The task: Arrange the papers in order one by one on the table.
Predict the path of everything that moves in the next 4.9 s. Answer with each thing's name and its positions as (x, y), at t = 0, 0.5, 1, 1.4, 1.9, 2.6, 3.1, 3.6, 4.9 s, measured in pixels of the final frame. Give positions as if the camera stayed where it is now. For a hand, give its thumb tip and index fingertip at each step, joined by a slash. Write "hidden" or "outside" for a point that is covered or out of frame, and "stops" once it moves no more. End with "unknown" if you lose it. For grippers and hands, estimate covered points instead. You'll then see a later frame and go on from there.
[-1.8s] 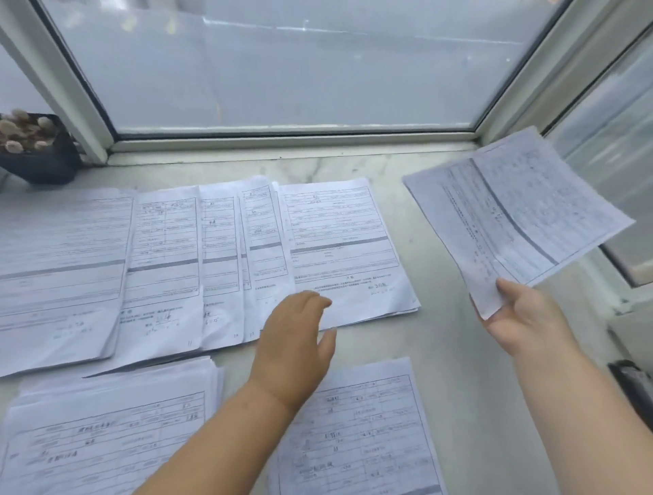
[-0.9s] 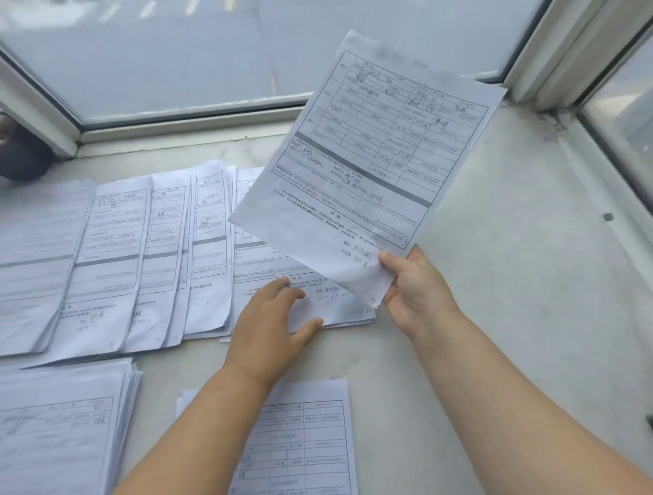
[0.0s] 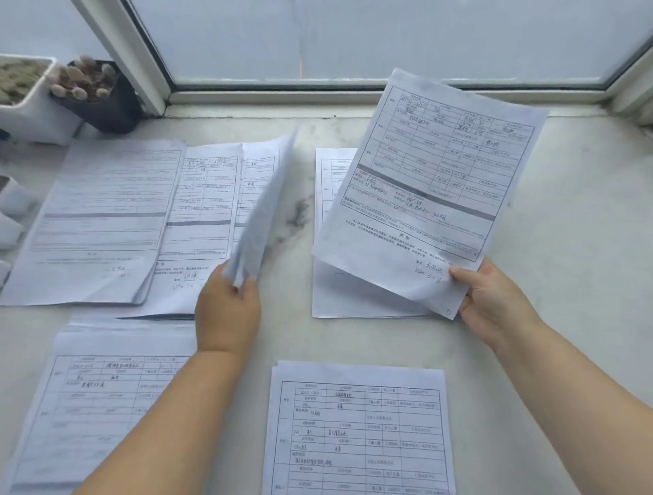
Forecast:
printed paper form: (434, 192) (348, 236) (362, 230) stops
small bundle of printed forms: (260, 209) (267, 197) (305, 217) stops
printed paper form: (97, 424) (97, 424) (97, 424) (97, 424) (97, 424) (141, 442) (144, 442) (135, 452) (139, 451)
left hand: (245, 274)/(245, 267) (248, 272)/(252, 272) (240, 331)/(265, 314) outside outside outside outside outside outside
right hand: (444, 270)/(440, 239) (404, 277)/(389, 257) (371, 318)/(369, 331) outside outside outside outside outside outside

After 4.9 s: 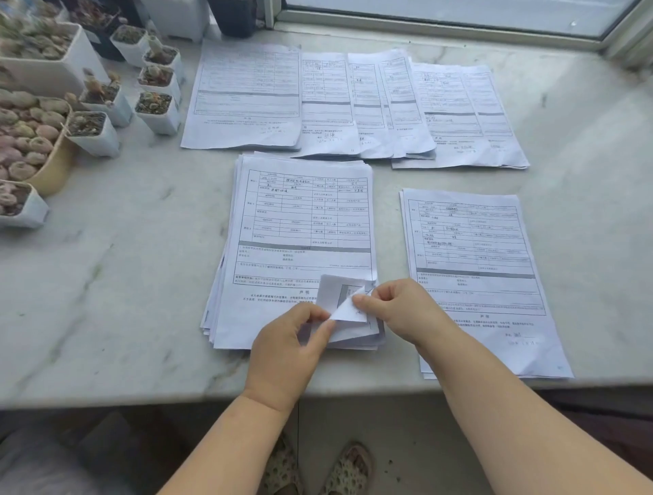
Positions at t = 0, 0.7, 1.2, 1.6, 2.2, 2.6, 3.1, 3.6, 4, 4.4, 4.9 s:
printed paper form: (301, 251) (302, 251) (303, 252) (322, 261) outside (582, 225) (626, 274) (604, 294) (589, 297) (609, 291) (609, 291)
thin stack of printed forms: (474, 276) (474, 276) (474, 276) (474, 276) (474, 276) (474, 276) (474, 276) (464, 270) (472, 275) (476, 279) (488, 277)
left hand: (337, 323)/(330, 327) (317, 308)/(308, 308) (314, 313)/(308, 303) (348, 329)/(348, 329) (487, 387)/(488, 352) (490, 395)/(482, 345) (479, 370)/(467, 339) (491, 357)/(467, 322) (497, 366)/(497, 359) (505, 349)/(500, 364) (549, 348)/(527, 359)
right hand: (352, 297)/(381, 310) (374, 320)/(376, 292) (374, 300)/(376, 284) (363, 289)/(356, 301) outside/(643, 291) (614, 297)/(600, 283) outside outside/(642, 327) (605, 315)/(608, 303) (562, 337)/(568, 343) (586, 326)/(588, 329)

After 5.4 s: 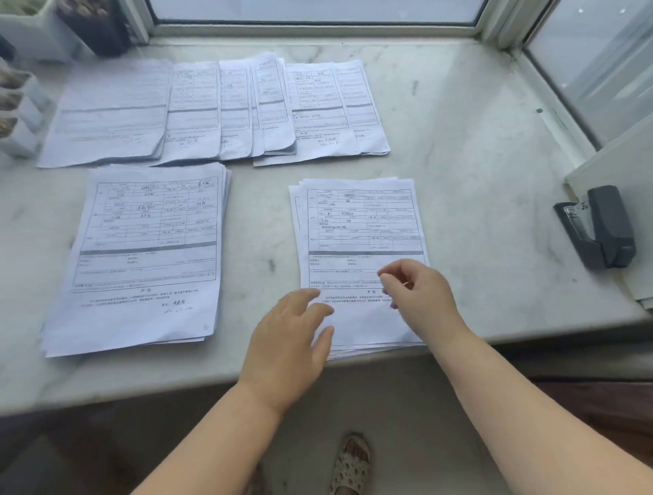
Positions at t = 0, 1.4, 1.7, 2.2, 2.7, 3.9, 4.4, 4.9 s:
printed paper form: (146, 251) (150, 253) (150, 253) (149, 253) (151, 256) (360, 263) stops
small bundle of printed forms: hidden hidden hidden hidden hidden (139, 250) (116, 253) (98, 246)
left hand: (329, 330)/(329, 318) (139, 310)/(139, 330) (167, 326)/(153, 326) (171, 332)/(152, 325) (159, 335)/(167, 331) (262, 339)/(264, 314) (187, 342)/(185, 327) (153, 300)/(153, 311)
right hand: (386, 276)/(378, 279) (205, 309)/(196, 321) (191, 301)/(208, 314) (194, 297)/(194, 312) (205, 295)/(200, 302) (340, 308)/(333, 312) (214, 309)/(217, 304) (210, 310)/(215, 294)

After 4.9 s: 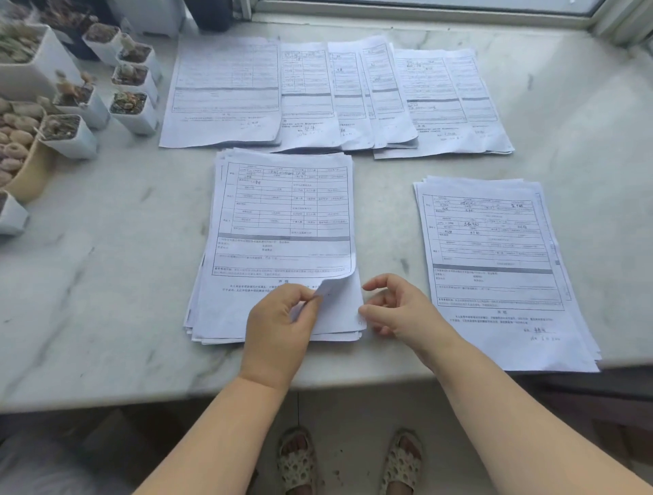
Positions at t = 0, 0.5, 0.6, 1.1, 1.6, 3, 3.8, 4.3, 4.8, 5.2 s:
small bundle of printed forms: (284, 240) (283, 242) (283, 242) (284, 244) (285, 246) (341, 188) outside (510, 48) (496, 39) (490, 42)
left hand: (317, 298)/(317, 309) (337, 323)/(333, 306) (342, 326)/(335, 310) (309, 293)/(309, 290) (336, 316)/(317, 301) (290, 210)/(298, 189) (459, 145)/(440, 127) (445, 155)/(422, 148) (386, 149)/(380, 129) (384, 146)/(370, 113)
right hand: (360, 311)/(361, 293) (362, 306)/(355, 283) (359, 308)/(353, 286) (358, 307)/(356, 288) (344, 289)/(360, 283) (424, 248)/(406, 240) (533, 87)/(537, 66) (480, 122)/(479, 109) (475, 120)/(480, 103) (474, 120)/(478, 104)

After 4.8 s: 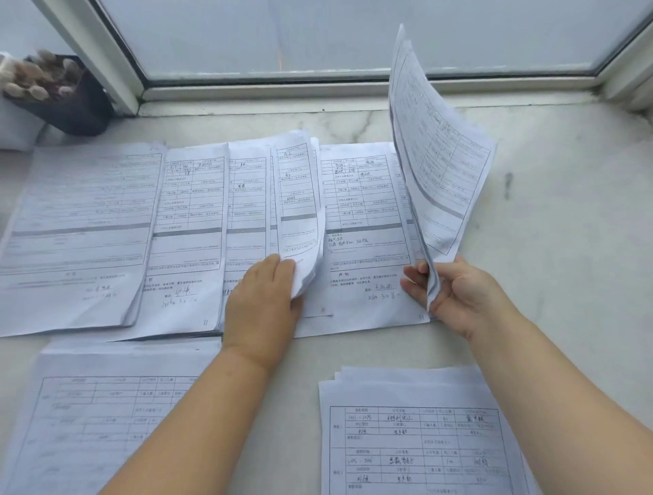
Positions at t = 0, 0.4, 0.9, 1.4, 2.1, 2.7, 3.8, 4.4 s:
small bundle of printed forms: (298, 216) (297, 218) (286, 215) (195, 192) (290, 216) stops
small bundle of printed forms: (439, 168) (432, 172) (434, 163) (331, 220) (352, 224) stops
left hand: (295, 308)/(288, 277) (288, 311)/(270, 259) (263, 274)/(256, 283) (170, 266)/(182, 292) (326, 334)/(323, 306) (345, 288)/(348, 295) (353, 333)/(369, 336) outside
right hand: (419, 270)/(424, 248) (416, 270)/(420, 251) (415, 256)/(418, 238) (397, 277)/(379, 263) (388, 285)/(386, 279) (392, 281)/(390, 283) (448, 267)/(441, 279) outside

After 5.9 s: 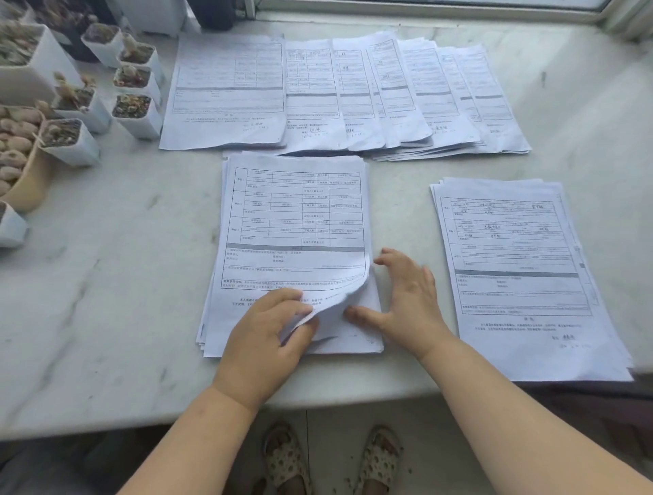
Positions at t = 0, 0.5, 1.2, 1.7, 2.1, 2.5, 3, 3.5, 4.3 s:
printed paper form: (461, 97) (461, 97) (461, 97) (461, 97) (461, 97) (461, 97) (461, 97) (467, 116) (461, 87)
printed paper form: (294, 250) (293, 249) (294, 249) (325, 186) (426, 115) outside (552, 71) (465, 52) (577, 81)
left hand: (316, 323)/(315, 312) (300, 295)/(281, 328) (304, 305)/(303, 328) (247, 248)/(210, 202) (369, 153)/(378, 138) (491, 159)/(487, 132) (496, 148)/(471, 138) (472, 121)/(475, 109) (485, 114)/(472, 136)
right hand: (348, 310)/(371, 261) (353, 318)/(355, 268) (379, 261)/(369, 288) (383, 247)/(366, 239) (507, 176)/(503, 180) (651, 135)/outside (578, 111)/(583, 106) (532, 93)/(534, 83) (630, 109)/(619, 104)

